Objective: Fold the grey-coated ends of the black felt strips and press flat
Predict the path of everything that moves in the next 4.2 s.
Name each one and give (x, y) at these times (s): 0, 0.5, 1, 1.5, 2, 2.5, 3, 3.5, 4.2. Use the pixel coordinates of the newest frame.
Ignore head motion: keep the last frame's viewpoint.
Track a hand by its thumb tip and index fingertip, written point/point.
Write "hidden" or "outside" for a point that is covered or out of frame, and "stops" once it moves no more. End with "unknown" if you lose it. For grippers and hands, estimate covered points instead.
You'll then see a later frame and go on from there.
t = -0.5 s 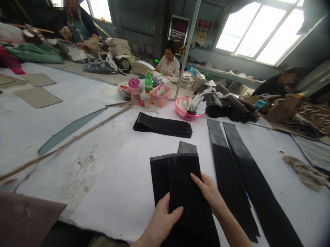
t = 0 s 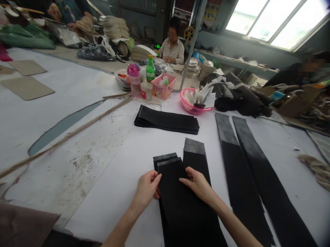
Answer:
black felt strip with thin grey edge: (186, 213) (179, 204) (179, 199) (178, 197) (178, 196) (177, 190) (176, 190) (177, 189) (178, 192)
left hand: (164, 174)/(161, 181) (160, 167)/(157, 176) (159, 165)/(155, 175) (158, 163)/(155, 174) (158, 164)/(155, 174) (160, 165)/(155, 175) stops
right hand: (180, 177)/(183, 177) (179, 162)/(182, 169) (179, 160)/(181, 166) (179, 160)/(181, 166) (179, 160)/(181, 165) (180, 160)/(181, 164) (181, 159)/(182, 163) (181, 159)/(181, 164) (179, 160)/(179, 164)

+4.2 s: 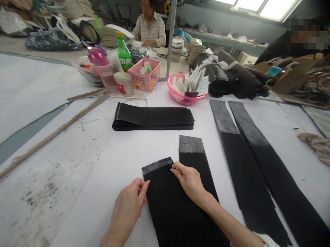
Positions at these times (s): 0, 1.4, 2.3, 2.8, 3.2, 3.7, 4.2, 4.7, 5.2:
black felt strip with thin grey edge: (175, 214) (173, 211) (175, 218) (175, 211) (174, 212) (178, 219) (182, 229) (182, 231) (182, 235)
left hand: (149, 182)/(145, 196) (150, 180)/(146, 193) (147, 178)/(144, 191) (150, 179)/(145, 192) (150, 179)/(146, 192) (146, 181)/(144, 186) (153, 183)/(162, 173) (150, 184)/(158, 174) (150, 184)/(157, 176)
right hand: (174, 169)/(174, 173) (176, 166)/(179, 172) (174, 166)/(178, 172) (175, 166)/(178, 171) (175, 167)/(177, 171) (175, 167)/(177, 169) (175, 168)/(176, 166) (168, 176)/(162, 168) (158, 170)/(155, 164)

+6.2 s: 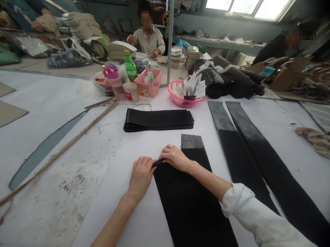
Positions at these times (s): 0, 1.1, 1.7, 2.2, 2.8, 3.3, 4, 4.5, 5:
black felt strip with thin grey edge: (185, 211) (185, 211) (186, 211) (190, 216) (192, 214) (192, 214) (189, 210) (189, 208) (188, 205)
left hand: (156, 167)/(156, 163) (155, 168)/(156, 162) (150, 172)/(155, 164) (152, 172)/(158, 164) (155, 170)/(161, 161) (156, 169)/(164, 160) (160, 167)/(167, 159) (163, 165)/(168, 158) (162, 165)/(170, 157)
right hand: (161, 162)/(160, 160) (164, 163)/(158, 162) (163, 163)/(158, 162) (164, 163)/(161, 162) (167, 162)/(165, 161) (171, 160)/(170, 159) (175, 158)/(173, 158) (174, 158)/(173, 158) (177, 157)/(174, 156)

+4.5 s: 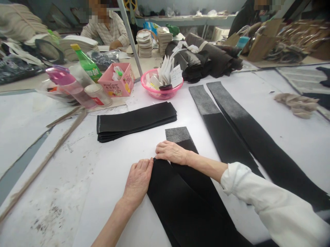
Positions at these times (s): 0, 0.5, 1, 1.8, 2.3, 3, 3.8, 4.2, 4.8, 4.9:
black felt strip with thin grey edge: (181, 208) (179, 204) (178, 204) (176, 200) (176, 201) (179, 211) (182, 218) (185, 227) outside outside
black felt strip with grey-coated end: hidden hidden hidden hidden hidden (152, 161) (145, 168) (141, 175) outside outside
left hand: (148, 170)/(153, 160) (148, 170)/(155, 158) (151, 167)/(156, 158) (151, 167)/(158, 156) (151, 166)/(158, 155) (144, 173)/(149, 162) (130, 187)/(135, 175) (133, 185)/(133, 175) (131, 196)/(130, 204) (129, 200)/(131, 208)
right hand: (159, 159)/(158, 158) (161, 157)/(159, 156) (160, 157)/(159, 157) (162, 155)/(160, 154) (163, 155)/(160, 155) (162, 161)/(154, 155) (155, 164)/(154, 158) (150, 171)/(152, 166) (149, 183)/(154, 176) (149, 186)/(157, 177)

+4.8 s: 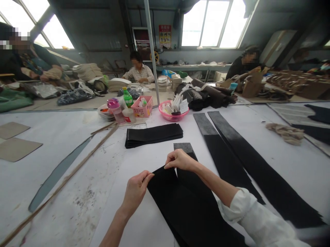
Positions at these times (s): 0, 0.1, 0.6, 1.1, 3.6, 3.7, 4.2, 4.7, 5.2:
black felt strip with thin grey edge: (187, 213) (187, 214) (194, 222) (182, 213) (155, 130) (154, 131) stops
black felt strip with grey-coated end: (181, 220) (182, 221) (189, 231) (180, 220) (155, 132) (155, 133) (154, 136) hidden hidden
left hand: (153, 175)/(151, 183) (152, 176)/(151, 185) (155, 177)/(155, 181) (137, 175)/(139, 177) (126, 128)/(126, 133) (129, 129)/(128, 133) (131, 133)/(126, 134) (133, 140)/(124, 135) (176, 197)/(177, 194)
right hand: (165, 168)/(167, 166) (165, 168)/(169, 166) (164, 167)/(166, 166) (190, 195)/(191, 192) (181, 115)/(183, 116) (177, 118)/(180, 118) (175, 122)/(177, 122) (188, 166)/(186, 160) (201, 205)/(193, 189)

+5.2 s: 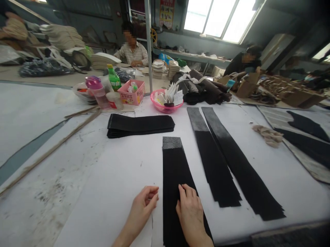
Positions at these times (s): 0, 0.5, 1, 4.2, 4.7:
black felt strip with grey-coated end: (178, 192) (178, 192) (179, 194) (157, 184) (152, 179)
left hand: (159, 194)/(160, 190) (164, 214)/(165, 207) (173, 215)/(177, 202) (153, 194)/(154, 184) unknown
right hand: (183, 201)/(178, 185) (177, 219)/(176, 195) (185, 198)/(183, 194) unknown

